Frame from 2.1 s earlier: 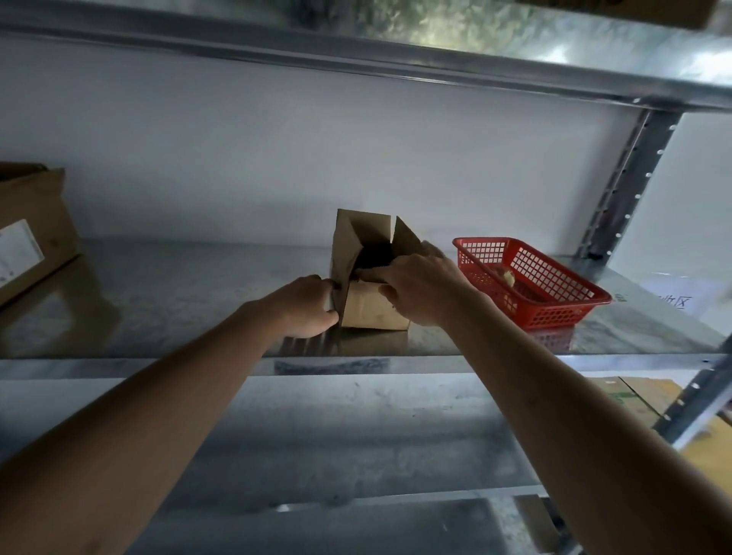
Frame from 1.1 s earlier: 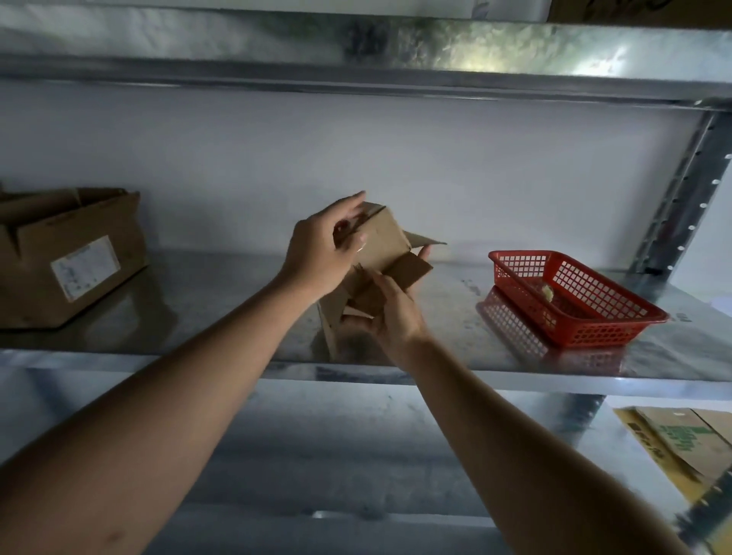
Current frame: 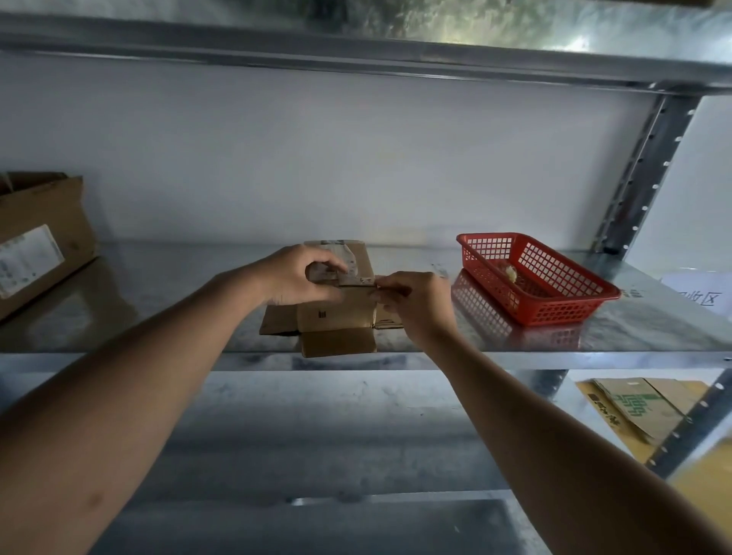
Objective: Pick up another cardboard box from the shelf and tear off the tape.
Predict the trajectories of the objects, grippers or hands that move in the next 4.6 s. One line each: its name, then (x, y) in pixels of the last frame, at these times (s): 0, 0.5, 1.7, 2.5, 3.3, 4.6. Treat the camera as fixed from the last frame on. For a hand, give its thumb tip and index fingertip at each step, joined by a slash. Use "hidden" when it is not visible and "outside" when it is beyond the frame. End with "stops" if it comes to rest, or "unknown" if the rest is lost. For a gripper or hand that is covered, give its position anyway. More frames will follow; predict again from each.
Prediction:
small brown cardboard box with black lettering: (334, 298) (337, 298) (335, 302) (347, 300) (357, 298) (366, 294)
left hand: (344, 292)/(351, 269) (352, 268)/(368, 268) (364, 267)/(372, 266) (376, 266)/(383, 263) (385, 259)/(383, 252) (395, 256)/(390, 252)
right hand: (378, 294)/(377, 283) (398, 283)/(380, 283) (378, 298)/(372, 282) (381, 276)/(385, 279) (416, 258)/(414, 262) (407, 288)/(406, 272)

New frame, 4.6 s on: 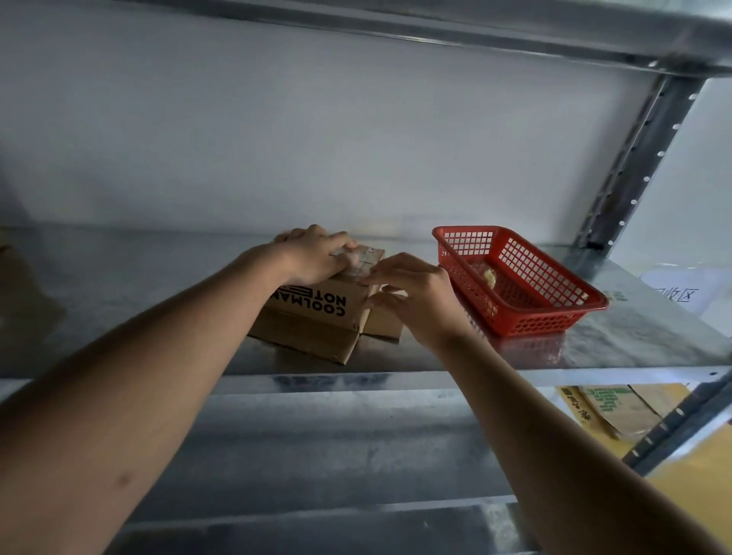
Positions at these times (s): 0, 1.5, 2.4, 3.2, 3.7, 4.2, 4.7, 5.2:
right hand: (370, 296)/(369, 277) (374, 291)/(369, 295) (371, 273)/(365, 262) (390, 267)/(388, 266) (383, 253)/(380, 242) (361, 267)/(364, 269) (371, 264)/(372, 257) (362, 274)/(363, 271)

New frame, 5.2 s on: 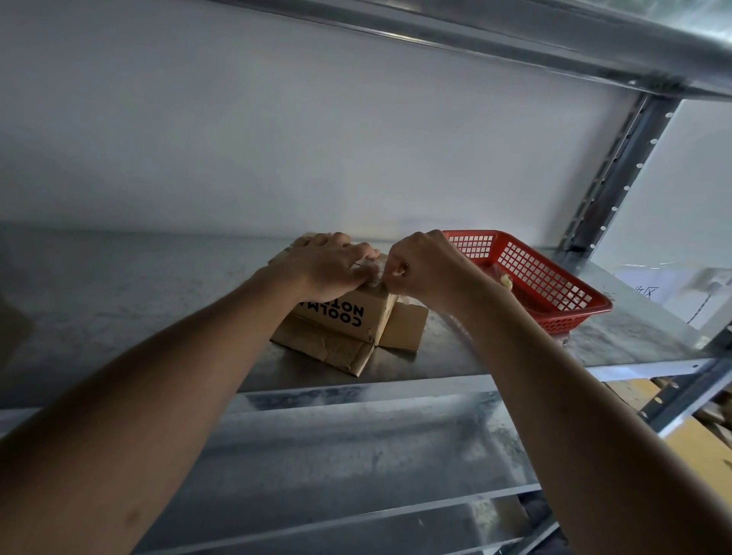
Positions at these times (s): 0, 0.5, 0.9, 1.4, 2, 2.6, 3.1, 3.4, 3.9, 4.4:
torn scrap of clear tape: hidden (403, 280) (407, 280) (410, 273) (397, 262) (396, 266) (405, 258) (409, 253) (414, 257) (420, 245)
right hand: (387, 280)/(388, 277) (402, 265)/(404, 274) (417, 256)/(416, 262) (412, 248)/(411, 245) (402, 259)/(395, 248) (400, 248)/(397, 263) (417, 250)/(413, 247) (422, 248)/(422, 239) (417, 251)/(421, 242) (425, 239)/(432, 232)

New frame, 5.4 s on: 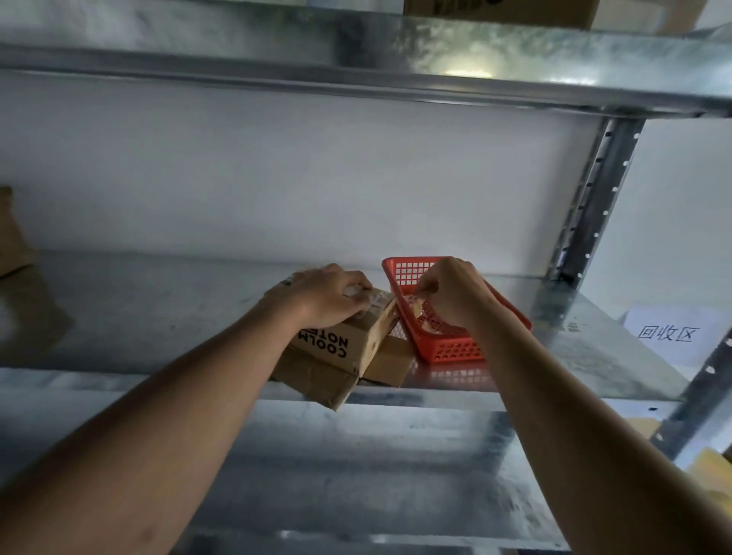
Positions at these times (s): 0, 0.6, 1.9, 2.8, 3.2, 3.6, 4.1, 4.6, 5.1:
small brown cardboard box with black lettering: (339, 332) (340, 334) (288, 319) (291, 325) (291, 324) (295, 324) stops
left hand: (373, 294)/(372, 289) (372, 293)/(370, 288) (283, 283)/(294, 275) (294, 289)/(295, 278) (295, 292)/(294, 278) (298, 291)/(295, 277) (298, 290)/(296, 277) stops
right hand: (424, 292)/(414, 290) (419, 267)/(406, 262) (297, 279)/(308, 286) (339, 324)/(331, 329) (344, 313)/(346, 326) (340, 296)/(342, 301) (332, 310)/(328, 303) (320, 295)/(317, 287) (323, 299)/(324, 277)

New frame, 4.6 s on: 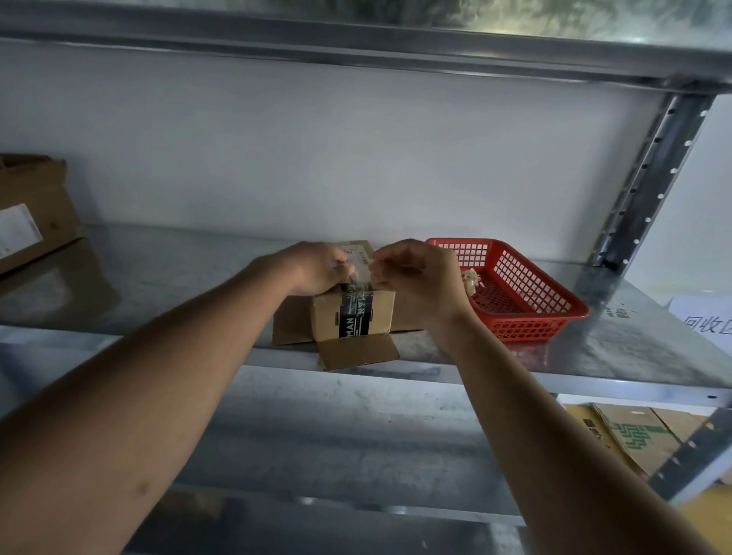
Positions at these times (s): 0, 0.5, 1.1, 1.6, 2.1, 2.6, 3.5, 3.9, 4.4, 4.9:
left hand: (352, 265)/(347, 256) (355, 264)/(348, 253) (355, 264)/(349, 254) (356, 262)/(344, 259) (359, 265)/(345, 255) (360, 264)/(368, 271) (355, 259)/(355, 250) stops
right hand: (378, 270)/(377, 261) (378, 275)/(380, 253) (381, 276)/(385, 273) (388, 279)/(378, 282) (369, 270)/(375, 262) (362, 272)/(359, 275) (358, 280)/(362, 277) (361, 276)/(360, 264) (359, 282)/(355, 277) (356, 277)/(356, 276)

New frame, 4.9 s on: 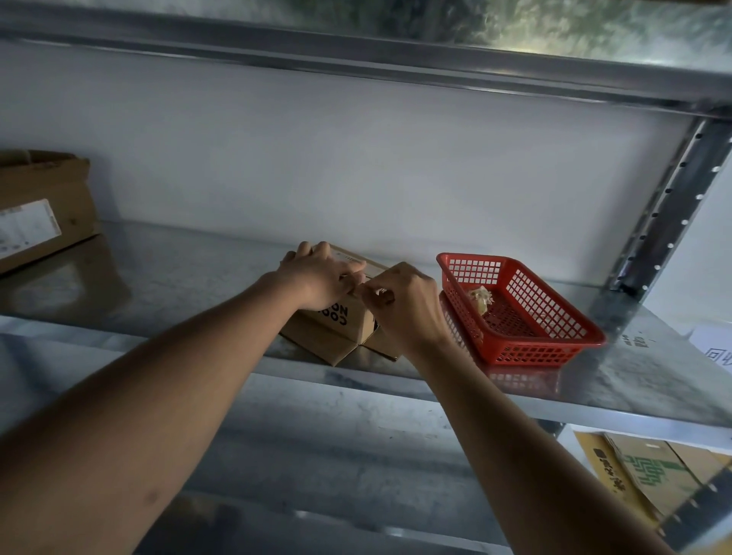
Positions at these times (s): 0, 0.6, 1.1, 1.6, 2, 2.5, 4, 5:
small brown cardboard box with black lettering: (343, 303) (342, 302) (341, 302) (340, 300) (345, 300) (343, 300) (347, 295) (353, 293)
right hand: (365, 290)/(364, 289) (365, 302)/(356, 298) (357, 303)/(352, 298) (366, 287)/(365, 291) (396, 272)/(408, 244) (373, 275)/(370, 267) (385, 269)/(386, 269) (394, 274)/(389, 258)

